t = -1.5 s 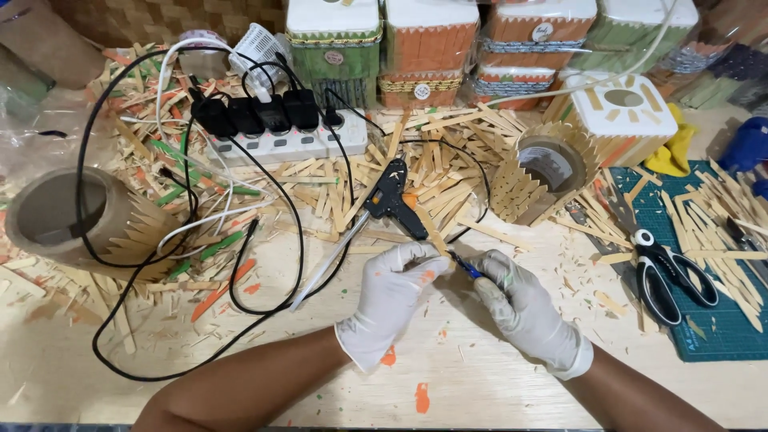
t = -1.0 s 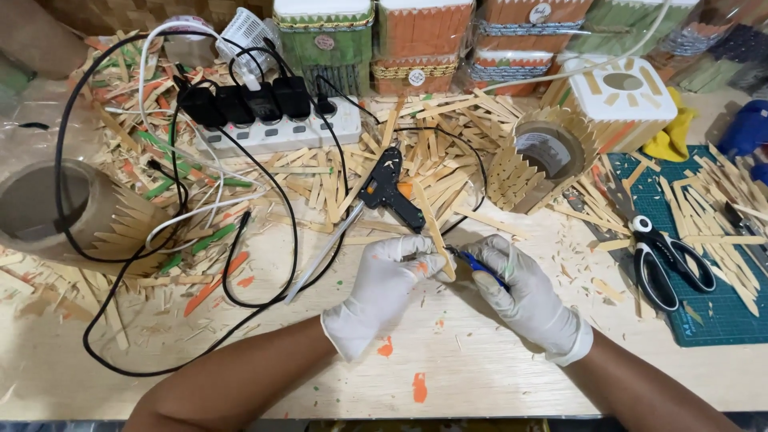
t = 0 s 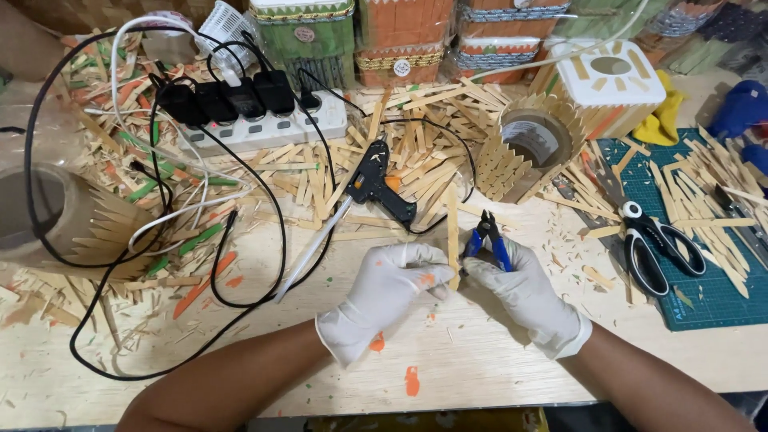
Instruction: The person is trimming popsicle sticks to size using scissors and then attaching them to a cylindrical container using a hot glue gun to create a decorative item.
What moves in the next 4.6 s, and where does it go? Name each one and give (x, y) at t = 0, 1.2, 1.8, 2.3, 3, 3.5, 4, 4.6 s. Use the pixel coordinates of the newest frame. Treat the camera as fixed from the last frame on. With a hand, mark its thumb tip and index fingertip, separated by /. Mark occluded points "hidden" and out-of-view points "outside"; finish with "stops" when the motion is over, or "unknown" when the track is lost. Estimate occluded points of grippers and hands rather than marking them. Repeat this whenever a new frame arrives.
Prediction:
notched wooden popsicle stick: (452, 235) (438, 225) (442, 229) (447, 234) (436, 241) (437, 244) (435, 249) (429, 254)
blue-handled flush cutters: (487, 239) (474, 238) (464, 245) (463, 248) (462, 256) (457, 258) (455, 260) (485, 242)
left hand: (455, 276)/(453, 264) (442, 266)/(440, 249) (444, 267)/(439, 257) (446, 271)/(443, 260) (444, 253)/(436, 245) (446, 253)/(439, 247) (444, 258)/(440, 253) (440, 260)/(436, 243)
right hand: (461, 260)/(466, 254) (479, 244)/(464, 243) (476, 254)/(466, 265) (472, 254)/(466, 267) (466, 258)/(455, 263) (469, 260)/(452, 267) (468, 266)/(458, 274) (481, 246)/(479, 243)

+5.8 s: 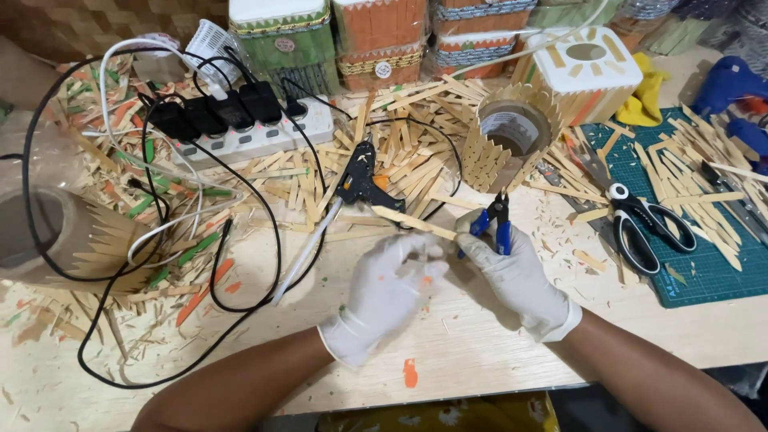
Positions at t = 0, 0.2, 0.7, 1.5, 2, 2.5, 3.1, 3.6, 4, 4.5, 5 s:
notched wooden popsicle stick: (418, 223) (407, 234) (414, 227) (403, 205) (406, 208) (407, 205) (409, 205) (401, 207) (410, 212) (414, 209) (417, 215)
blue-handled flush cutters: (496, 221) (485, 232) (489, 227) (457, 251) (455, 253) (454, 251) (453, 251) (454, 252) (454, 255) stops
left hand: (449, 272)/(441, 251) (413, 250)/(405, 241) (444, 252)/(435, 239) (423, 240)/(415, 232) (416, 243)/(406, 235) (421, 241)/(411, 235) (428, 244)/(417, 237) (420, 240)/(409, 237) (432, 246)/(420, 238) (430, 254)/(415, 243) (432, 261)/(422, 248)
right hand: (442, 229)/(449, 227) (427, 245)/(434, 242) (429, 237)/(436, 230) (451, 260)/(451, 250) (448, 263)/(451, 253) (439, 258)/(447, 252) (443, 260)/(449, 251) (447, 263)/(450, 255) (440, 262)/(448, 256) (448, 258)/(452, 259) (450, 264)/(452, 262)

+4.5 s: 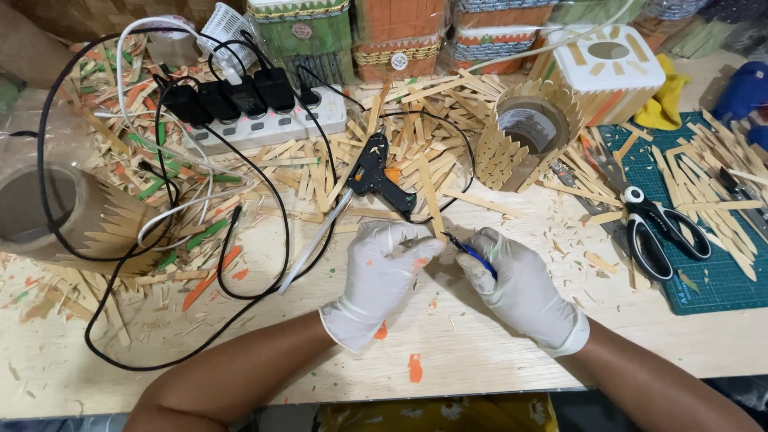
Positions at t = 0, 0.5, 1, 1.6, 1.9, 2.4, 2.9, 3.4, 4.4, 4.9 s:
notched wooden popsicle stick: (431, 202) (433, 208) (441, 222) (455, 238) (444, 215) (457, 235) (447, 234) (432, 226) stops
blue-handled flush cutters: (470, 252) (470, 254) (475, 257) (576, 200) (517, 233) (484, 249) (477, 248) (479, 239) (478, 236) (466, 250)
left hand: (445, 247)/(430, 236) (447, 255)/(436, 241) (462, 270)/(458, 257) (434, 287)/(437, 281) (445, 262)/(441, 252) (457, 276)/(452, 264) (455, 251)/(444, 241) (445, 243)/(434, 236) (443, 246)/(431, 237) (435, 249)/(428, 236)
right hand: (462, 253)/(466, 254) (463, 259)/(465, 257) (462, 266)/(470, 246) (562, 192)/(572, 174) (478, 237)/(481, 237) (452, 252)/(461, 241) (444, 258)/(448, 248) (464, 248)/(477, 223) (474, 242)/(478, 225) (466, 261)/(459, 260)

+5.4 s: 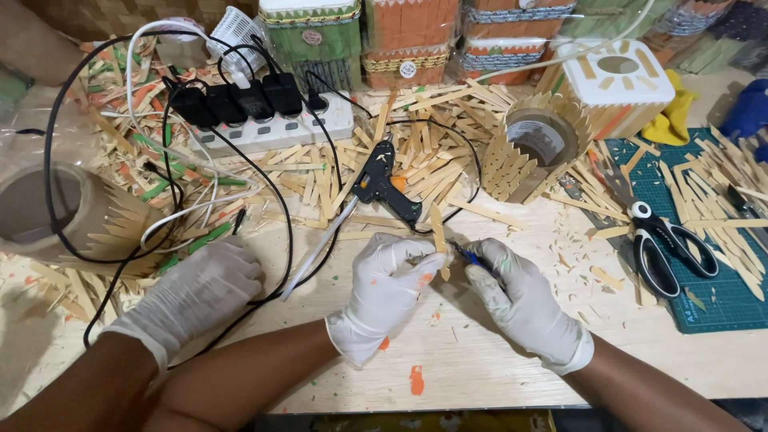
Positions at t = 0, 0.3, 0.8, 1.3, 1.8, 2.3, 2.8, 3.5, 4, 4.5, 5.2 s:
notched wooden popsicle stick: (439, 240) (440, 240) (443, 242) (444, 244) (444, 246) (451, 242) (450, 257) (442, 245) (463, 265) (461, 297) (460, 291)
blue-handled flush cutters: (473, 259) (471, 261) (472, 263) (471, 263) (467, 262) (477, 259) (480, 263) (518, 242) (499, 249) (476, 278) (478, 276)
left hand: (441, 261)/(434, 245) (441, 261)/(434, 246) (446, 263)/(439, 250) (449, 263)/(441, 252) (444, 263)/(441, 256) (457, 260)/(447, 246) (451, 265)/(455, 251) (448, 261)/(441, 248) (465, 286)/(460, 274) (457, 262)/(455, 243) (421, 234)/(423, 221)
right hand: (476, 270)/(473, 269) (473, 272)/(466, 263) (472, 272)/(466, 263) (471, 273)/(465, 274) (476, 274)/(467, 270) (482, 266)/(475, 263) (477, 268)/(470, 262) (483, 257)/(489, 241) (458, 263)/(469, 259) (446, 286)/(452, 284) (449, 284)/(455, 284)

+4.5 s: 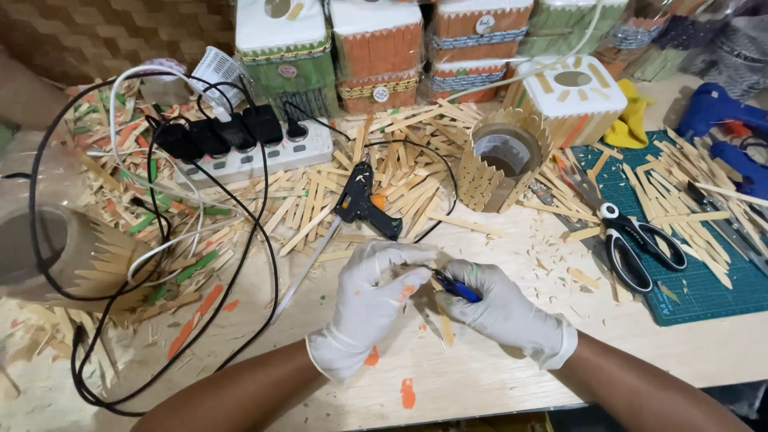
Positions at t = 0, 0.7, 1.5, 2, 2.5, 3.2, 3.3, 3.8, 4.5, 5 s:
notched wooden popsicle stick: (442, 306) (442, 301) (424, 259) (429, 267) (430, 269) (432, 273) stops
blue-handled flush cutters: (456, 287) (458, 284) (450, 264) (444, 264) (444, 263) (446, 264) (444, 263) (446, 264) (445, 272) (451, 267)
left hand: (433, 272)/(429, 254) (398, 249)/(398, 236) (432, 269)/(423, 245) (436, 277)/(427, 251) (442, 279)/(434, 254) (449, 280)/(438, 255) (447, 280)/(436, 256) stops
right hand: (429, 297)/(434, 295) (431, 295)/(436, 295) (455, 271)/(438, 263) (442, 277)/(427, 281) (440, 273)/(426, 281) (450, 274)/(442, 279) (450, 276)/(442, 281) (447, 278)/(433, 284) (434, 271)/(418, 275) (458, 275)/(450, 283)

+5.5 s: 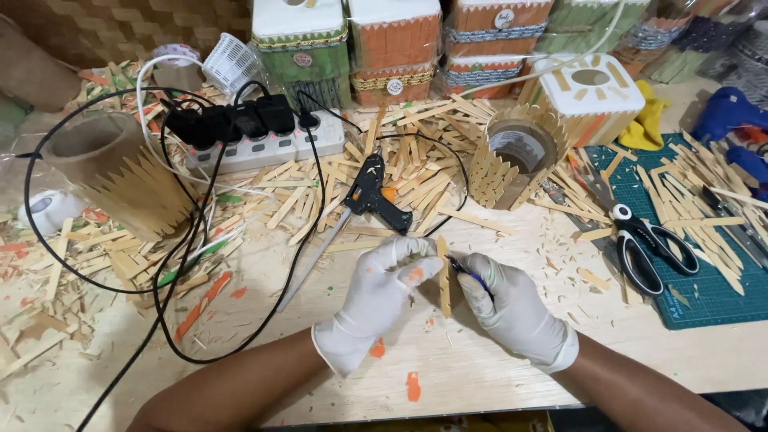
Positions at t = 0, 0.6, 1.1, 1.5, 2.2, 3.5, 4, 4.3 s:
notched wooden popsicle stick: (444, 276) (428, 256) (414, 227) (435, 236) (433, 248) (465, 246) (482, 256) (476, 262)
blue-handled flush cutters: (468, 274) (491, 239) (478, 249) (495, 251) (489, 258) stops
left hand: (438, 262)/(434, 248) (423, 249)/(418, 236) (401, 219)/(394, 210) (427, 238)/(419, 224) (420, 235)/(418, 224) (454, 269)/(456, 273) (467, 295)/(466, 279) (451, 270)/(452, 271)
right hand: (463, 281)/(460, 270) (471, 246)/(483, 228) (465, 269)/(482, 237) (454, 267)/(467, 274) (449, 270)/(456, 266) (443, 271)/(455, 260) (489, 236)/(493, 234) (500, 232)/(500, 233)

